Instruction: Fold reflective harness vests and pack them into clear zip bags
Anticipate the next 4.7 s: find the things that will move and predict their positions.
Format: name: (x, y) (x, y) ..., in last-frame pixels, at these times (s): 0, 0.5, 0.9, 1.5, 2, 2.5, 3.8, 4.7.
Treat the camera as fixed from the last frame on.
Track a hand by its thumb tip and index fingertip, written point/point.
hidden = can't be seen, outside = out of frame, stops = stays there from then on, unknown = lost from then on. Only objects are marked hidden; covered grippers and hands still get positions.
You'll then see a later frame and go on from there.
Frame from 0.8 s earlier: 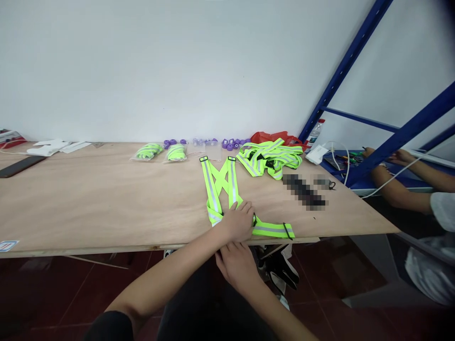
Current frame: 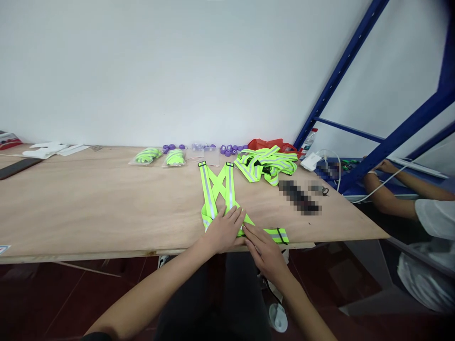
left hand: (247, 237)/(246, 213) (214, 237)/(223, 231) (224, 240)/(224, 227) (226, 238)/(228, 231) (238, 255)/(247, 230) (232, 256)/(246, 232) (239, 256)/(251, 234) (239, 254)/(250, 233)
right hand: (248, 239)/(239, 225) (248, 240)/(238, 230) (243, 236)/(240, 232) (244, 236)/(240, 234) (249, 238)/(240, 234) (247, 238)/(239, 229) (276, 232)/(282, 228) (282, 228)/(286, 237)

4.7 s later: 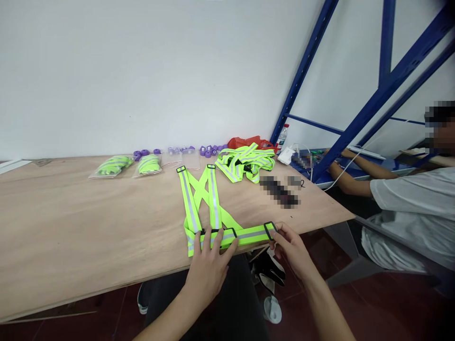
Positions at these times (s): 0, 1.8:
right hand: (269, 229)/(273, 237) (198, 242)/(194, 241)

